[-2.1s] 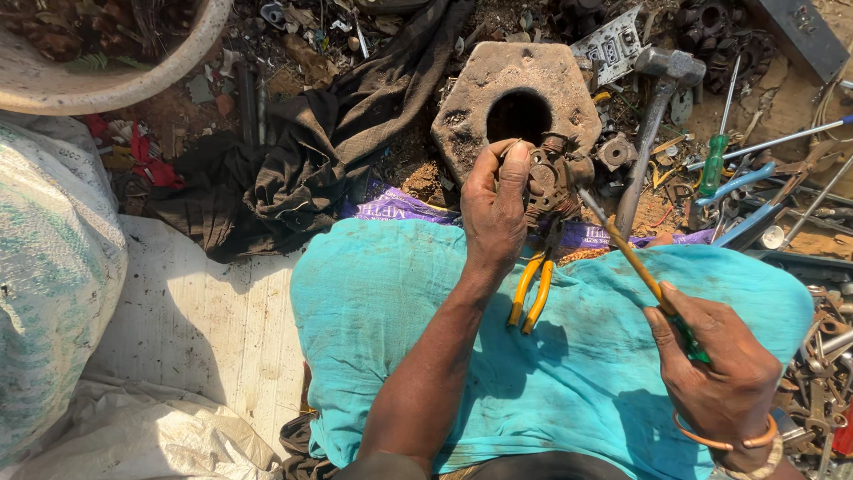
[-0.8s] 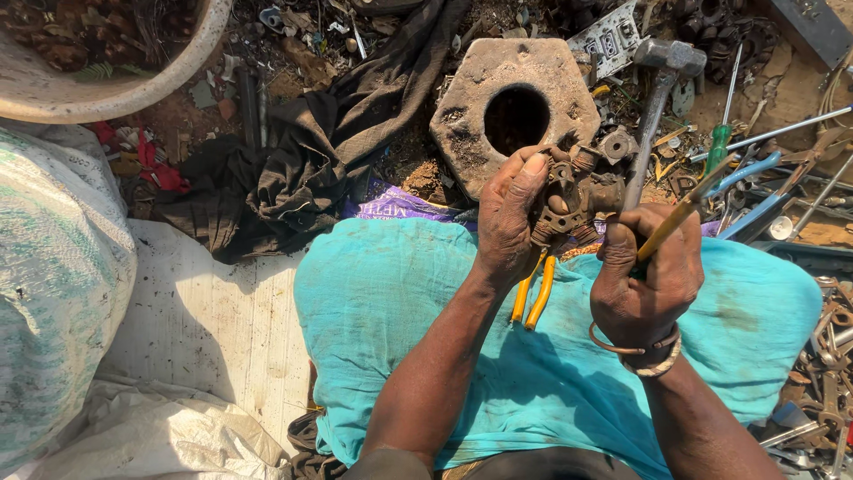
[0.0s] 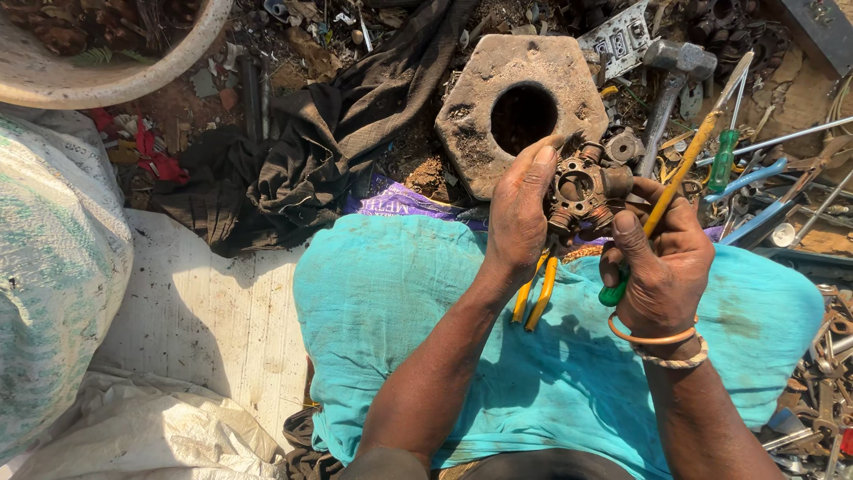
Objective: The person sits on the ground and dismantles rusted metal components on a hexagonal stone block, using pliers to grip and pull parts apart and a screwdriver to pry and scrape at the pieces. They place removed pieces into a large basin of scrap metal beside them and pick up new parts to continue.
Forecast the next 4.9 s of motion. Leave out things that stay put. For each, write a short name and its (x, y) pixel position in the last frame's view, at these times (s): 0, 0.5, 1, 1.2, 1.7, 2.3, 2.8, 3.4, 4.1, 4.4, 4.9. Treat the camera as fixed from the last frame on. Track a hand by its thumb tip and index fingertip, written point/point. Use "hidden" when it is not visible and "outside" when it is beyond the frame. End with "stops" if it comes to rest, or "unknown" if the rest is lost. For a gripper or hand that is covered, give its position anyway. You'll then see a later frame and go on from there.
rusty stator with copper coils: (581, 188) (592, 187) (594, 190) (593, 195) (587, 202) (576, 201) (593, 220) (532, 163) (533, 159) (535, 156) (540, 158)
yellow-shaft screwdriver with green handle: (677, 180) (667, 190) (692, 192) (699, 197) (716, 206) (709, 199) (721, 233) (601, 258) (587, 254) (589, 249) (608, 240)
left hand: (542, 152)/(565, 138) (568, 165)/(569, 161) (583, 183)/(579, 145) (579, 192)/(578, 143) (566, 191)/(581, 151) (567, 185)/(572, 163) (582, 173)/(597, 180) (506, 139)/(533, 143) (500, 133)/(534, 134) (506, 135)/(536, 141) (501, 131)/(527, 138)
right hand: (623, 215)/(631, 183) (651, 196)/(626, 177) (641, 225)/(641, 184) (623, 244)/(648, 189) (599, 259)/(651, 206) (605, 250)/(646, 202) (615, 223)/(655, 204) (609, 301)/(605, 273) (593, 292)/(599, 262) (593, 284)/(600, 253) (621, 275)/(628, 249)

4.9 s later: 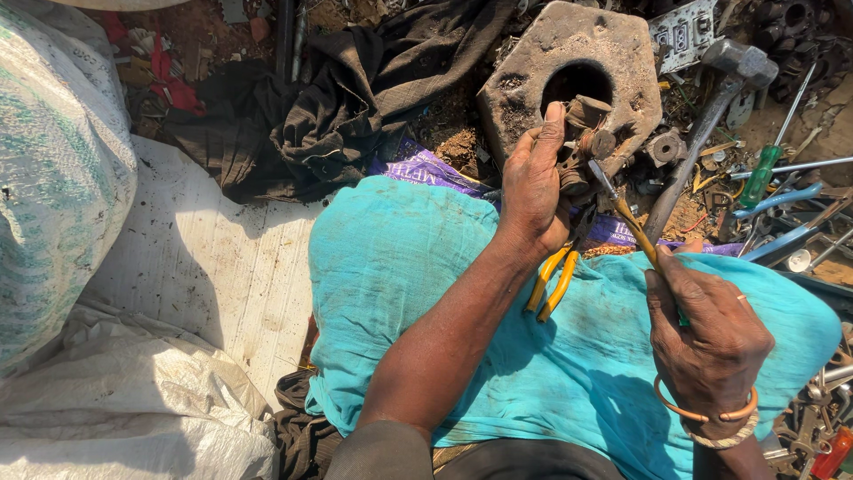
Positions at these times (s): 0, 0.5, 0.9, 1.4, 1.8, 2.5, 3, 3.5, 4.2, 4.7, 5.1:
rusty stator with copper coils: (584, 144) (582, 147) (585, 150) (582, 146) (578, 145) (555, 122) (557, 120) (540, 126) (592, 174) (580, 155) (580, 154)
yellow-shaft screwdriver with green handle: (642, 240) (656, 227) (652, 227) (642, 219) (641, 260) (593, 245) (596, 240) (606, 235) (717, 214) (629, 253) (617, 269)
left hand: (549, 109)/(573, 122) (556, 114)/(560, 136) (560, 113)/(581, 134) (559, 109)/(568, 132) (558, 105)/(579, 114) (533, 102)/(529, 118) (529, 98)/(533, 118) (501, 91)/(536, 83) (591, 116)/(576, 165) (561, 96)/(562, 153) (555, 95)/(556, 150)
right hand: (649, 277)/(664, 252) (681, 269)/(678, 235) (675, 274)/(674, 232) (656, 250)/(656, 218) (671, 302)/(638, 247) (608, 306)/(600, 257) (618, 299)/(594, 253) (630, 285)/(622, 242) (645, 242)/(663, 243) (637, 293)/(627, 257) (629, 310)/(611, 280)

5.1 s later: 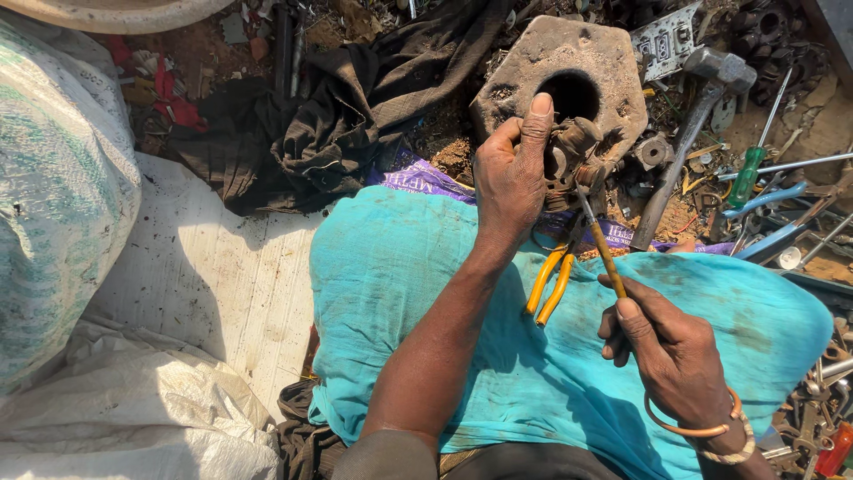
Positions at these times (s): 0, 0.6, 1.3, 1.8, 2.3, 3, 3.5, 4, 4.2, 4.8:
rusty stator with copper coils: (570, 160) (583, 172) (605, 196) (604, 211) (605, 222) (596, 214) (607, 207) (601, 201) (595, 196) (583, 173)
yellow-shaft screwdriver with green handle: (612, 271) (612, 261) (721, 272) (568, 253) (577, 238) (627, 227) (680, 262) (612, 232) (611, 222) (616, 209)
left hand: (544, 105)/(548, 156) (559, 114)/(590, 143) (617, 149)/(590, 183) (632, 177)/(581, 191) (649, 199)/(591, 199) (619, 150)/(608, 194) (617, 151)/(590, 194) (610, 139)/(579, 176) (605, 133)/(575, 169) (590, 119)/(570, 157)
right hand: (624, 310)/(606, 282) (619, 290)/(606, 281) (640, 268)/(664, 259) (600, 279)/(597, 241) (602, 278)/(607, 253) (615, 268)/(614, 251) (642, 265)/(648, 258) (589, 254)/(626, 221) (576, 252)/(598, 238) (625, 251)/(633, 248)

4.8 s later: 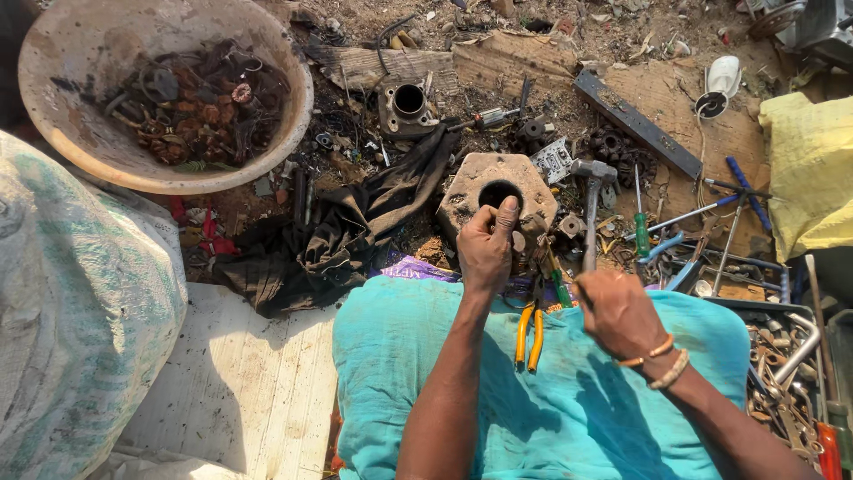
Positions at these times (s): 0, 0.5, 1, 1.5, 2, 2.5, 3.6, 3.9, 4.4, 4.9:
rusty stator with copper coils: (522, 243) (508, 238) (513, 250) (515, 259) (527, 261) (515, 249) (492, 249) (487, 243) (488, 233) (490, 235)
left hand: (515, 205)/(512, 235) (497, 206)/(490, 236) (503, 215)/(508, 244) (514, 222)/(507, 249) (524, 225)/(511, 247) (498, 219)/(496, 240) (494, 213)/(474, 242) (488, 216)/(467, 246) (495, 223)/(479, 218) (569, 253)/(566, 263)
right hand: (572, 295)/(576, 292) (590, 357)/(594, 365) (575, 305)/(630, 270) (545, 353)/(565, 340) (557, 302)/(560, 291) (578, 261)/(576, 246) (653, 263)/(638, 241) (649, 275)/(627, 258) (626, 268)/(633, 230) (605, 262)/(598, 258)

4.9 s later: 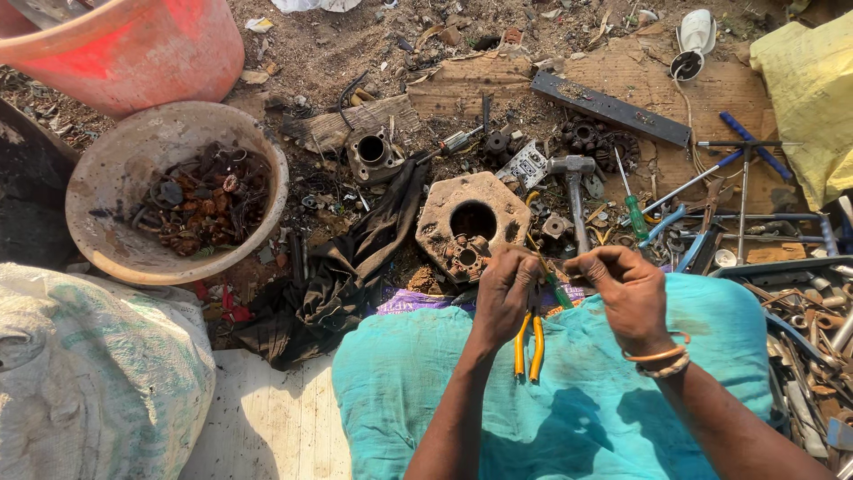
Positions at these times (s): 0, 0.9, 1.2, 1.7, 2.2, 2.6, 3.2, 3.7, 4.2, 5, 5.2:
rusty stator with copper coils: (467, 257) (467, 257) (467, 257) (488, 255) (510, 264) (524, 268) (525, 278) (520, 289) (529, 300) (528, 275) (526, 274)
left hand: (537, 263)/(541, 271) (121, 179)/(104, 184) (470, 250)/(428, 210) (508, 274)/(483, 228) (545, 288)/(479, 217) (542, 287)/(502, 227) (541, 302)/(537, 250) (525, 310)/(545, 288) (530, 323)/(547, 299) (525, 294)/(505, 228) (531, 287)/(498, 227)
right hand: (581, 262)/(575, 259) (560, 334)/(552, 325) (542, 327)/(534, 320) (546, 290)/(541, 277) (540, 277)/(540, 255) (549, 272)/(551, 251) (540, 276)/(543, 249) (534, 288)/(534, 258) (550, 291)/(544, 282) (541, 296)/(548, 257) (545, 293)/(553, 262)

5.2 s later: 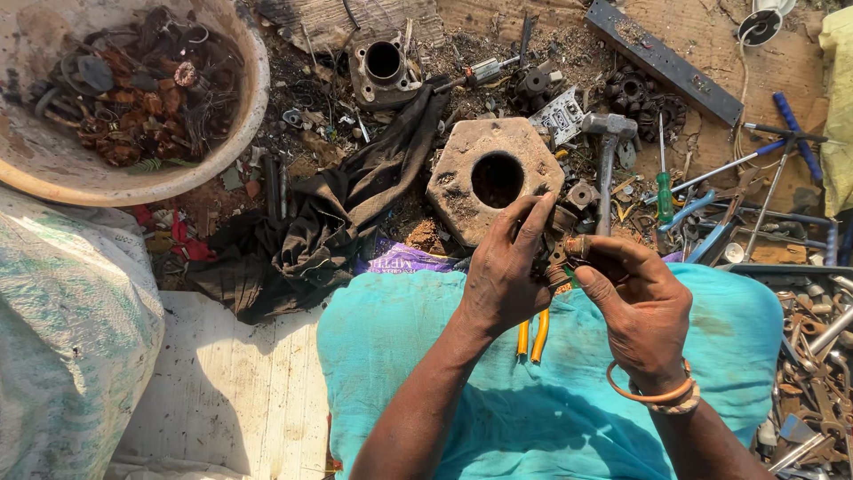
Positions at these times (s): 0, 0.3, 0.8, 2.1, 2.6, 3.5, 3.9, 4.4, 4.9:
rusty stator with copper coils: (560, 251) (562, 247) (571, 262) (554, 251) (551, 263) (545, 242) (517, 223) (498, 197) (501, 209)
yellow-shaft screwdriver with green handle: (569, 271) (569, 271) (569, 271) (569, 271) (569, 271) (569, 271) (569, 271) (560, 235) (607, 253)
left hand: (560, 265)/(549, 194) (557, 260)/(551, 198) (561, 266)/(574, 221) (565, 279)/(537, 184) (571, 281)/(580, 249) (555, 269)/(564, 208) (532, 246)/(524, 187) (487, 197)/(495, 164) (473, 200)/(505, 170)
right hand: (580, 277)/(594, 242) (587, 274)/(597, 246) (581, 284)/(595, 250) (587, 268)/(586, 238) (582, 272)/(586, 239) (578, 260)/(587, 255) (628, 222)/(633, 224) (555, 265)/(565, 246) (613, 303)/(611, 288)

